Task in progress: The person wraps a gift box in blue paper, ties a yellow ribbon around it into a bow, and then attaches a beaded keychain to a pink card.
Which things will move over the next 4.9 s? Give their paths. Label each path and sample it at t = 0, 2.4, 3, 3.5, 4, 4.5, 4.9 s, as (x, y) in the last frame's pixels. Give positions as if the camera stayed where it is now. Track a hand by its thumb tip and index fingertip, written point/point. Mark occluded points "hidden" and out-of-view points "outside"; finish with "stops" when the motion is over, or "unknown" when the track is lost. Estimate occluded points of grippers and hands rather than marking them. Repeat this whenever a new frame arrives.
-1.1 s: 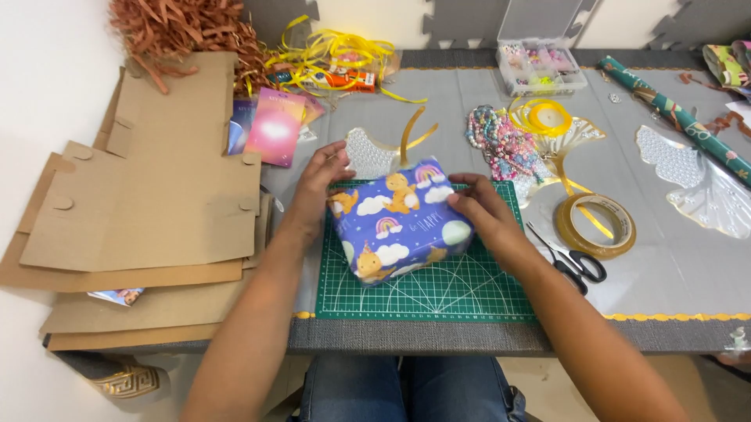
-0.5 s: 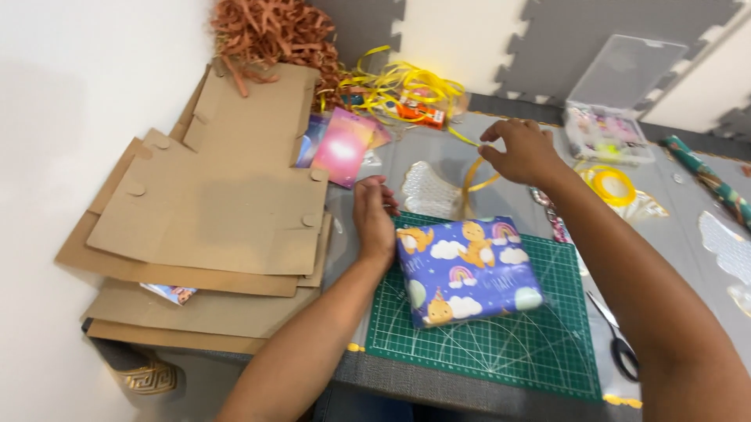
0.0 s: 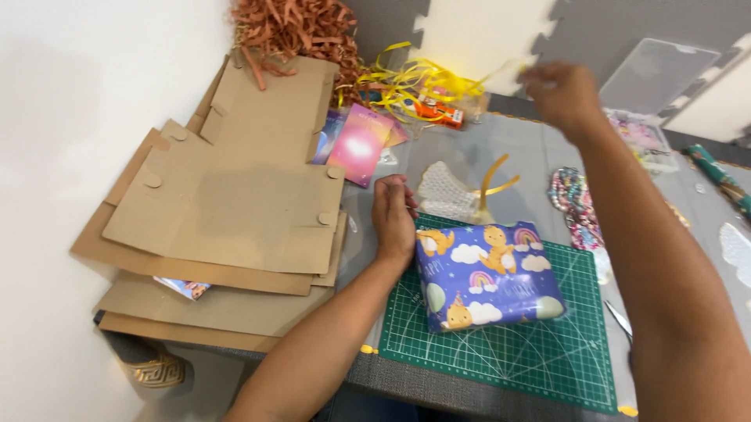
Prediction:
gift box wrapped in blue patterned paper: (488, 277) (488, 277) (493, 296) (496, 287) (507, 281) (518, 276) (527, 267)
length of yellow ribbon: (464, 84) (543, 369) (518, 362) (518, 362) (518, 362) (492, 342) (491, 371)
left hand: (398, 184)/(405, 183) (301, 284)/(311, 297) (436, 232)/(443, 220) (408, 128)/(419, 126) (438, 176)/(407, 109) outside/(440, 405) (456, 413)/(447, 407)
right hand: (531, 84)/(522, 74) outside (531, 375)/(520, 244) (519, 351)/(534, 238) (535, 357)/(544, 237) (550, 330)/(543, 231) (516, 382)/(504, 339)

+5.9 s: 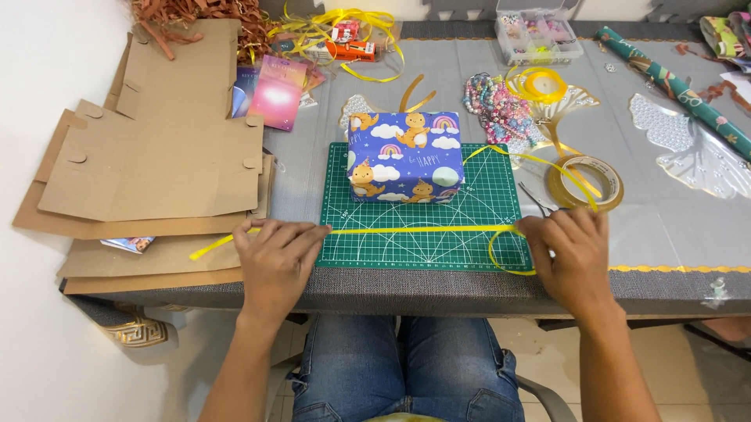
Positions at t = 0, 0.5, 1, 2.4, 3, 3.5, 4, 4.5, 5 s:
gift box wrapped in blue patterned paper: (405, 156) (405, 156) (405, 156) (399, 129) (388, 141) (399, 153) stops
length of yellow ribbon: (434, 229) (444, 204) (435, 199) (462, 151) (471, 174) (474, 172) (466, 175) stops
left hand: (325, 232)/(329, 230) (331, 215)/(351, 208) (351, 228)/(355, 207) (332, 193)/(337, 177) (331, 195)/(339, 178) (280, 166)/(296, 145) (294, 167)/(299, 166) (291, 151)/(301, 162) (295, 153)/(298, 156)
right hand: (528, 223)/(518, 228) (520, 207)/(511, 185) (460, 219)/(466, 202) (433, 173)/(433, 71) (409, 184)/(387, 90) (465, 163)/(473, 120) (482, 179)/(480, 175) (476, 183)/(474, 179) (484, 183)/(481, 178)

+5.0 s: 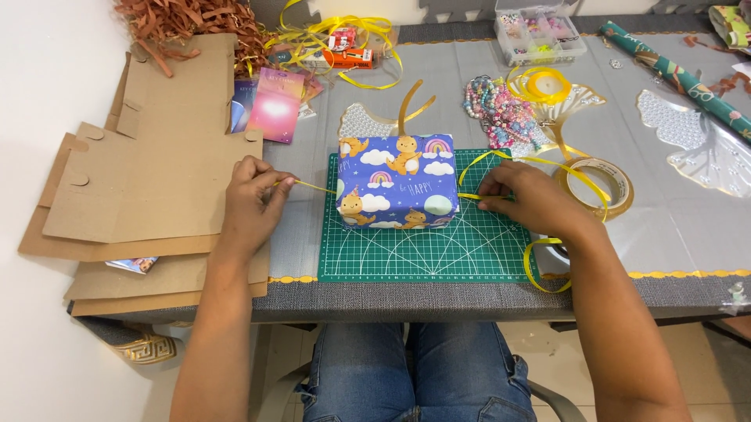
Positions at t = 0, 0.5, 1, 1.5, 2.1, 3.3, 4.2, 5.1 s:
length of yellow ribbon: (468, 196) (471, 191) (458, 172) (425, 171) (418, 127) (413, 126) (358, 161) (375, 192)
left hand: (292, 180)/(295, 183) (270, 165)/(271, 169) (339, 143)/(343, 139) (302, 118)/(292, 95) (398, 122)/(407, 119) (406, 128)/(391, 101) (375, 138)/(372, 129) (372, 245)/(391, 234)
right hand: (487, 204)/(484, 198) (498, 192)/(491, 187) (468, 142)/(457, 120) (426, 144)/(409, 130) (413, 132)/(416, 117) (422, 156)/(435, 120) (366, 134)/(367, 126) (378, 135)/(377, 138)

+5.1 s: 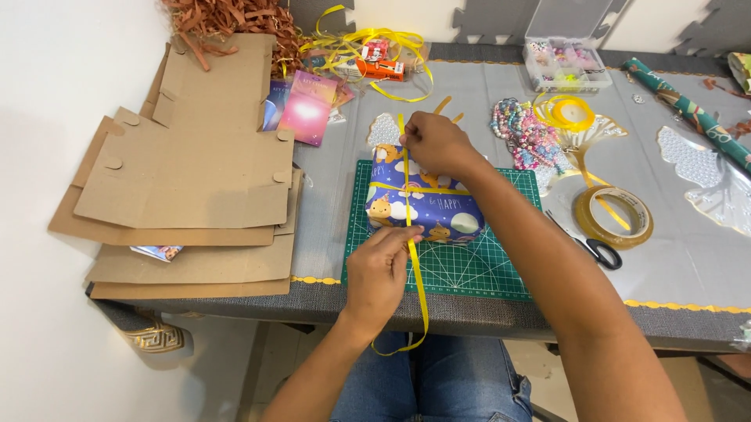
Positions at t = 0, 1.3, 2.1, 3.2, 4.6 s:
gift box wrapped in blue patterned paper: (425, 197) (439, 189) (424, 196) (454, 188) (439, 202)
length of yellow ribbon: (407, 190) (441, 193) (413, 205) (444, 174) (420, 191)
left hand: (402, 241)/(423, 231) (404, 248)/(412, 252) (385, 117)/(394, 118) (450, 158)/(426, 131) (429, 152)/(428, 158)
right hand: (410, 136)/(409, 139) (442, 120)/(443, 121) (401, 140)/(405, 139) (459, 122)/(460, 128) (443, 162)/(441, 148)

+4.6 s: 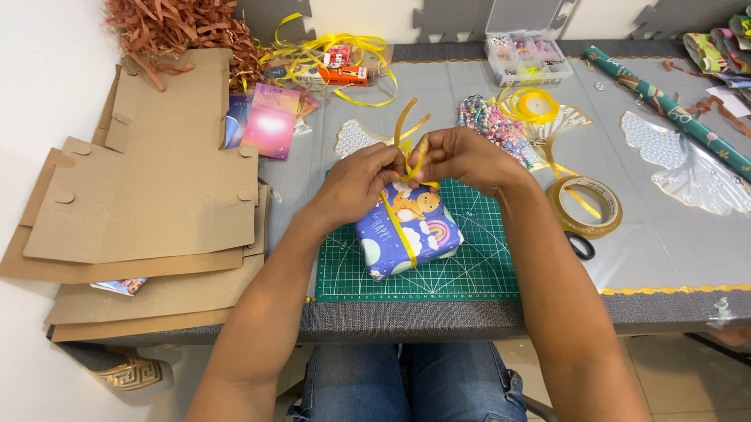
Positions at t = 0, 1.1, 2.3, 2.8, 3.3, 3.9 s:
length of yellow ribbon: (393, 209) (395, 205) (393, 202) (393, 199) (391, 193) (384, 183)
left hand: (398, 169)/(398, 175) (404, 165)/(396, 165) (380, 150)/(375, 148) (380, 151)/(378, 149) (380, 153)/(383, 151) (371, 146)/(377, 143)
right hand: (414, 177)/(411, 163) (397, 153)/(393, 140) (394, 161)/(385, 146) (396, 161)/(389, 158) (394, 170)/(391, 160) (409, 179)/(410, 173)

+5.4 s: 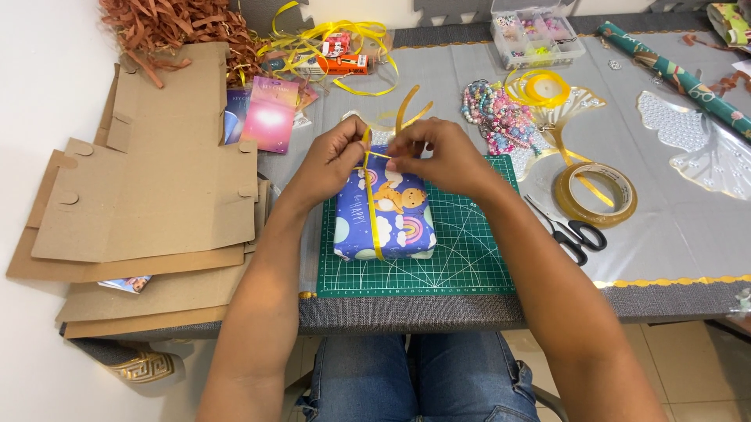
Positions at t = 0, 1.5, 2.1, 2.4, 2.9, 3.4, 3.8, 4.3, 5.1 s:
length of yellow ribbon: (368, 176) (366, 180) (364, 176) (370, 171) (382, 170) (391, 172) stops
left hand: (364, 149)/(372, 151) (366, 161)/(367, 156) (357, 149)/(355, 119) (354, 173)/(372, 156) (375, 175)/(377, 153) (384, 170)/(381, 170) (380, 164)/(383, 167) (379, 162)/(379, 164) (393, 173)/(395, 169)
right hand: (393, 169)/(394, 156) (375, 160)/(376, 161) (369, 176)/(370, 176) (395, 176)/(397, 174) (398, 177)/(402, 173) (397, 169)/(404, 172) (395, 173)/(402, 176) (402, 185)/(412, 183) (414, 151)/(418, 147)

